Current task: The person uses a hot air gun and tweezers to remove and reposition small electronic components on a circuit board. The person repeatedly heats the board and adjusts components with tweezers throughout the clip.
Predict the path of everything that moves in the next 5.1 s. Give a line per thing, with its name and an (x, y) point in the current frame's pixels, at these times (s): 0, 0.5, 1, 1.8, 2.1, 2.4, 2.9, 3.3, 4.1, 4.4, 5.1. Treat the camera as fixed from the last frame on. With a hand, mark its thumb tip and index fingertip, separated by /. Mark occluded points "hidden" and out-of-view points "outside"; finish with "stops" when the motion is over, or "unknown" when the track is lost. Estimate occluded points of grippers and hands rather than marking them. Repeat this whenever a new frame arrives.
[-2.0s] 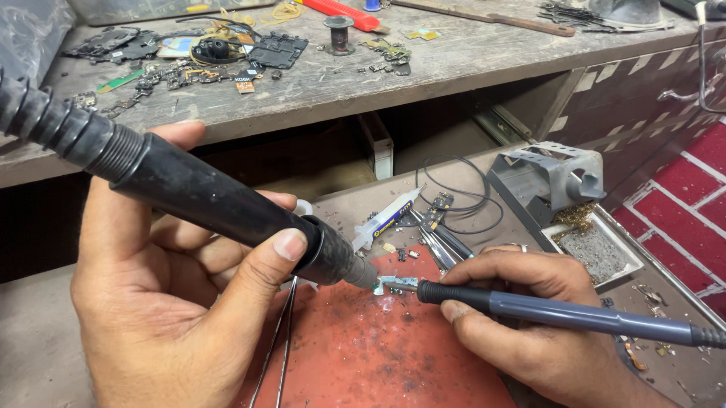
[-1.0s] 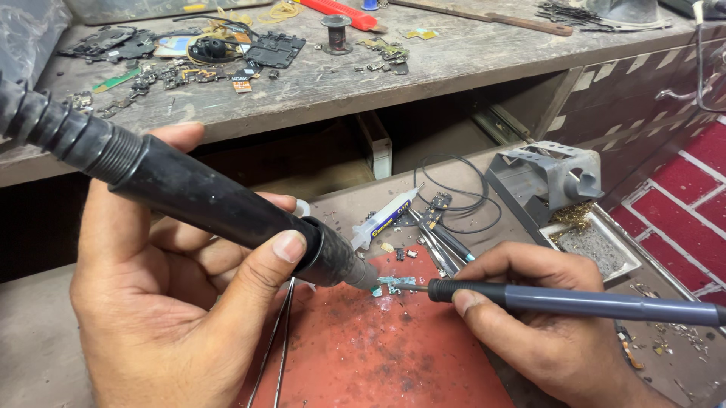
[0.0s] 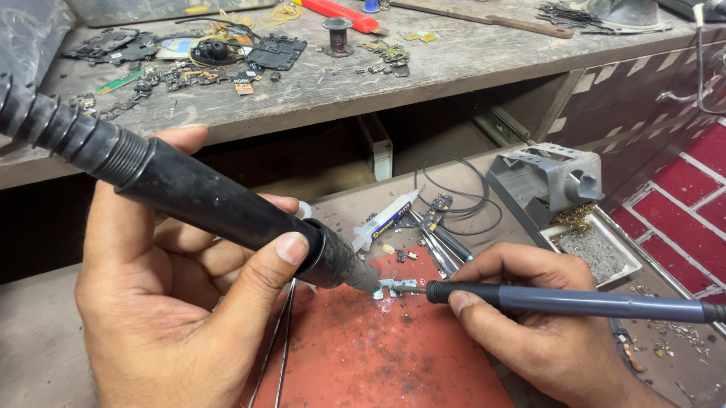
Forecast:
black hot air gun: (210, 205) (210, 205) (211, 204) (233, 212) (233, 211) (231, 211) (224, 208) stops
left hand: (291, 235)/(196, 134) (291, 235)/(192, 135) (291, 233)/(192, 134) (309, 242)/(214, 142) (311, 243)/(213, 143) (309, 242)/(210, 140) (301, 240)/(202, 137) stops
right hand: (460, 302)/(458, 293) (471, 301)/(468, 294) (481, 299)/(479, 290) (475, 300)/(472, 292) (472, 300)/(469, 292) (471, 301)/(469, 293) (469, 304)/(464, 292) (468, 305)/(462, 294) (469, 304)/(464, 293) (468, 309)/(466, 297) (468, 301)/(464, 293)

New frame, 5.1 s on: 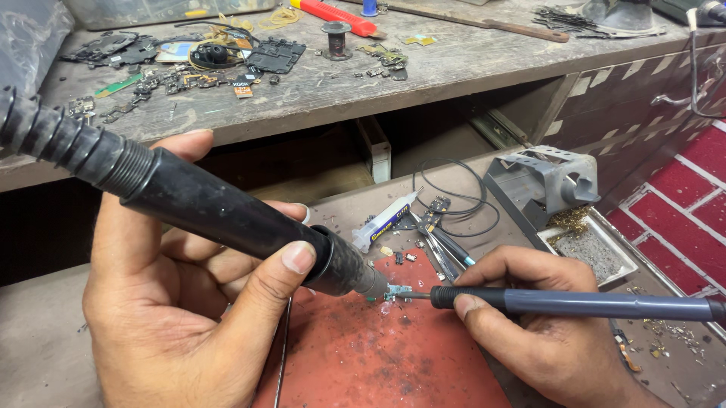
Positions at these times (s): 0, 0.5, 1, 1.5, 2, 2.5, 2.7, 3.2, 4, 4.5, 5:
right hand: (465, 304)/(461, 295) (474, 306)/(473, 300) (487, 305)/(488, 299) (480, 295)/(482, 287) (471, 302)/(467, 292) (467, 304)/(463, 292) (467, 305)/(462, 294) (462, 307)/(457, 294) (461, 311)/(452, 295) stops

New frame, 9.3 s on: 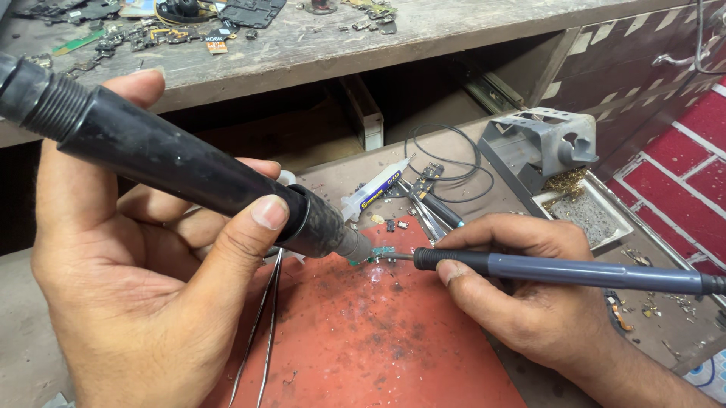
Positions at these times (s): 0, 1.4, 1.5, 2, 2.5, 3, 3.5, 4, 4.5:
right hand: (450, 269)/(440, 256) (462, 272)/(454, 263) (454, 268)/(445, 260) stops

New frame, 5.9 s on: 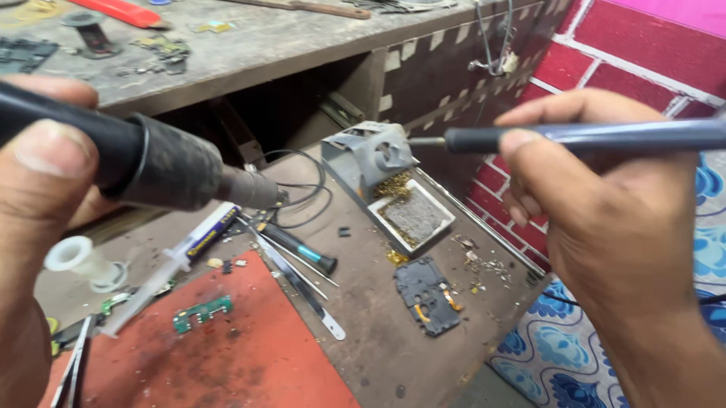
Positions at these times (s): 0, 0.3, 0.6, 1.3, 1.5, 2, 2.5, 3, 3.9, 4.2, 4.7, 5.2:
black hot air gun: (79, 145) (124, 133) (143, 130) (215, 84) (217, 86) (207, 108) (210, 91) (182, 79) (79, 178) (56, 226) (55, 226) (39, 237)
blue-grey soldering iron: (584, 137) (564, 88) (553, 101) (563, 114) (554, 124) (550, 136) (547, 174) stops
black pointed tweezers: (297, 283) (297, 283) (297, 283) (297, 283) (297, 283) (297, 283) (297, 283) (297, 283) (406, 257) (378, 262) (361, 211) (348, 221)
left hand: (67, 147)/(66, 123) (127, 124)/(121, 97) (165, 130)/(150, 112) (226, 70)/(213, 54) (226, 78)/(209, 60) (226, 99)/(206, 82) (240, 86)/(218, 63) (199, 83)/(206, 51) (130, 185)/(134, 156) (112, 228)/outside (125, 242)/outside (106, 248)/outside
right hand: (511, 140)/(502, 124) (466, 104)/(466, 116) (473, 120)/(472, 132) (485, 120)/(486, 123) (477, 129)/(483, 128) (486, 147)/(483, 138) (503, 181)/(535, 204) (384, 271)/(405, 275) (389, 269)/(384, 249) (376, 290)/(376, 277) (363, 215)/(359, 213) (356, 231)/(363, 197)

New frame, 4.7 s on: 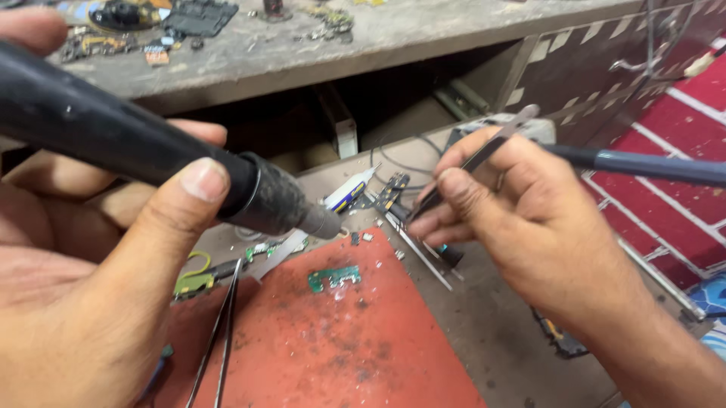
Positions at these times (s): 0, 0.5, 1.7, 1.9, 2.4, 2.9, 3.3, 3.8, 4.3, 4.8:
black hot air gun: (142, 147) (124, 158) (110, 154) (96, 154) (94, 162) (93, 161) (95, 159) (119, 158) (117, 163) (111, 161)
black pointed tweezers: (471, 163) (447, 177) (444, 201) (445, 199) (438, 208) (460, 214) (489, 237) (465, 175) (458, 179) (456, 183)
tiny silver charging connector: (368, 237) (368, 237) (367, 261) (365, 260) (366, 260) (389, 240) (394, 250) stops
left hand: (213, 173)/(56, 51) (195, 178)/(30, 56) (208, 193)/(40, 56) (189, 188)/(18, 49) (185, 191)/(4, 54) (187, 193)/(9, 55) (185, 189)/(6, 49) (194, 184)/(63, 73) (194, 188)/(28, 56) (193, 188)/(19, 50)
right hand: (447, 179)/(439, 178) (433, 197)/(443, 160) (432, 226)/(438, 190) (432, 224)/(436, 188) (428, 238)/(429, 204) (437, 236)/(445, 209) (455, 257)/(469, 220) (459, 202)/(453, 170) (449, 207)/(444, 174) (451, 211)/(445, 181)

